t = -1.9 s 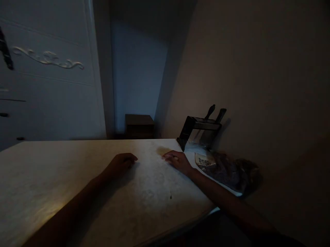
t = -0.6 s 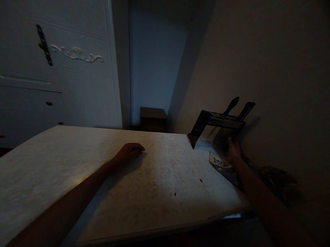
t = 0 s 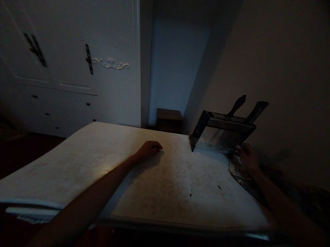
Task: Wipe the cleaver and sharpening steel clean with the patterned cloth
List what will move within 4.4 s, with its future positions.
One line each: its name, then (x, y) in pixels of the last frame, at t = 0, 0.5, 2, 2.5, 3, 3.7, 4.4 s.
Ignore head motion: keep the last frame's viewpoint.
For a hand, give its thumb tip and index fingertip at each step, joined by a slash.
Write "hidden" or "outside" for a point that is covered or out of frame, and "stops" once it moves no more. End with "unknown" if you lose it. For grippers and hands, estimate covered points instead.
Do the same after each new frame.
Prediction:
black and steel knife holder: (222, 133) hidden (101, 124) (98, 123) stops
cleaver with black handle: (250, 119) hidden (108, 104) (105, 101) (104, 98) stops
left hand: (155, 150)/(162, 150) (155, 137)/(157, 133) (78, 121)/(72, 117) (87, 122)/(77, 115) (146, 143)/(151, 141) (151, 151)/(157, 150) (147, 149)/(153, 148)

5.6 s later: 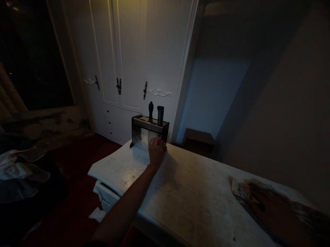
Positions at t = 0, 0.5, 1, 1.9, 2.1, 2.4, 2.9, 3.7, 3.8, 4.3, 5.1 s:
cleaver with black handle: (160, 120) (160, 120) (160, 120) (160, 120) (160, 120) (160, 120) (160, 116) (157, 105) (157, 102) (174, 98) (214, 150)
patterned cloth: (276, 208) (230, 182) (231, 182) (230, 181) (230, 181) (230, 181) (230, 181) (230, 181) (230, 181) (231, 182) (219, 185)
left hand: (161, 141)/(162, 139) (162, 141)/(163, 138) (158, 135)/(159, 132) (165, 114)/(159, 114) (164, 116)/(159, 117) (164, 119)/(159, 119) (162, 122)/(159, 120) (163, 97)/(158, 95) (164, 92)/(159, 89) (174, 80)/(169, 76) (203, 145)/(194, 142)
right hand: (249, 199)/(250, 192) (201, 173)/(201, 168) (201, 175)/(200, 170) (201, 177)/(200, 171) (201, 177)/(200, 171) (202, 177)/(200, 171) (201, 179)/(200, 172) (202, 178)/(200, 172) (202, 178)/(200, 172) (205, 176)/(203, 168) (241, 175)/(241, 179)

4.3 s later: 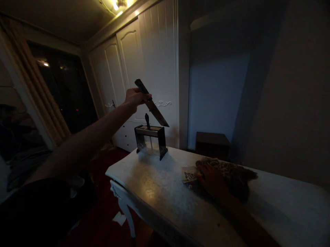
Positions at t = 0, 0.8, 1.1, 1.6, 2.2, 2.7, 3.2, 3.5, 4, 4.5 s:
cleaver with black handle: (154, 108) (192, 145) (197, 145) (201, 152) (212, 159) (209, 160) (200, 154) (197, 152) (200, 156) (209, 155)
patterned cloth: (224, 176) (217, 182) (213, 177) (212, 177) (211, 177) (208, 179) (212, 179) (216, 174) (210, 169) (203, 165)
left hand: (151, 96)/(147, 94) (183, 142)/(178, 141) (188, 150)/(183, 148) (196, 161)/(190, 156) (198, 165)/(197, 162) (203, 174)/(199, 181) (199, 167)/(196, 177) (197, 166)/(195, 175) (200, 172)/(199, 177) (199, 179)/(201, 178)
right hand: (198, 172)/(198, 165) (234, 169)/(238, 174) (229, 159)/(226, 162) (224, 161)/(216, 161) (216, 165)/(217, 163) (209, 164)/(213, 161) (212, 178)/(211, 172) (219, 164)/(220, 162) (212, 168)/(213, 161) (198, 177)/(197, 162)

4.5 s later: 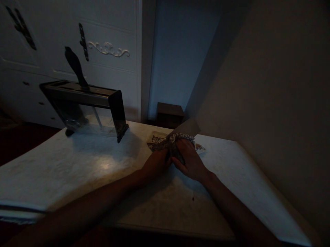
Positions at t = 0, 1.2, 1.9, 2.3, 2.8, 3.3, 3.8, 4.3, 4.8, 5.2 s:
cleaver with black handle: (183, 131) (194, 137) (184, 146) (182, 142) (182, 144) (182, 143) (181, 143) (175, 133) (179, 132) (187, 134)
patterned cloth: (177, 143) (179, 145) (197, 144) (200, 144) (207, 145) (206, 144) (203, 147) (197, 147) (192, 146) (190, 147)
left hand: (171, 158)/(171, 156) (176, 162)/(172, 160) (176, 163)/(172, 164) (175, 160)/(171, 162) (174, 159)/(170, 164) unknown
right hand: (173, 159)/(172, 142) (177, 151)/(173, 135) (197, 138)/(199, 127) (201, 138)/(206, 129) (217, 134)/(215, 131) (212, 134)/(209, 132) (207, 136)/(207, 133) (211, 136)/(211, 135) (177, 150)/(173, 144) (179, 144)/(174, 139)

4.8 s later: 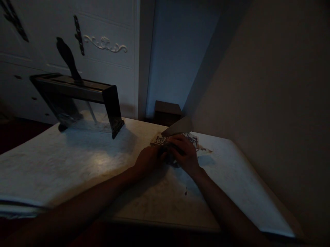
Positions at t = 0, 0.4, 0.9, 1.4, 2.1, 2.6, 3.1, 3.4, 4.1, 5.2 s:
cleaver with black handle: (175, 129) (182, 131) (174, 137) (169, 131) (171, 131) (169, 131) (184, 132) (178, 132) (174, 126) (177, 130)
patterned cloth: (186, 143) (184, 143) (193, 144) (196, 144) (193, 143) (193, 143) (193, 144) (193, 146) (196, 148) (194, 149)
right hand: (171, 146)/(168, 140) (174, 141)/(169, 135) (189, 137)/(188, 130) (174, 147)/(170, 141) (170, 150)/(165, 144) (172, 151)/(166, 146) (172, 147)/(168, 140) (169, 150)/(165, 143) (174, 152)/(168, 149) (171, 155)/(170, 150)

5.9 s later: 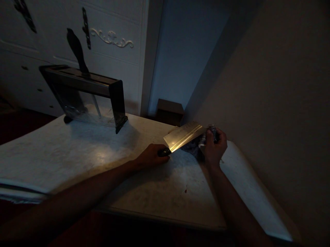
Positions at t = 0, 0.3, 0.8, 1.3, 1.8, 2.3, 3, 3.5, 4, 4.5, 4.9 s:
cleaver with black handle: (180, 139) (186, 139) (179, 128) (176, 127) (190, 132) (182, 146) (184, 143) (183, 151) (184, 146) (183, 140) (180, 130)
patterned cloth: (200, 144) (196, 145) (192, 142) (190, 143) (196, 146) (193, 142) (200, 150) (200, 144) (203, 146) (199, 149) (184, 154)
left hand: (168, 158)/(168, 156) (174, 160)/(169, 161) (166, 140)/(170, 149) (170, 147)/(161, 151) (172, 167)/(165, 159) (172, 170)/(165, 159) (171, 168)/(165, 158) (168, 171)/(164, 162) (168, 169)/(164, 159) (169, 166)/(164, 158) (169, 161)/(163, 154)
right hand: (210, 132)/(212, 129) (205, 132)/(205, 130) (197, 136)/(199, 131) (186, 145)/(186, 137) (174, 152)/(169, 141) (191, 138)/(191, 128) (207, 135)/(203, 135) (206, 133)/(206, 130) (207, 133)/(207, 132) (205, 134)/(203, 133) (187, 138)/(187, 136)

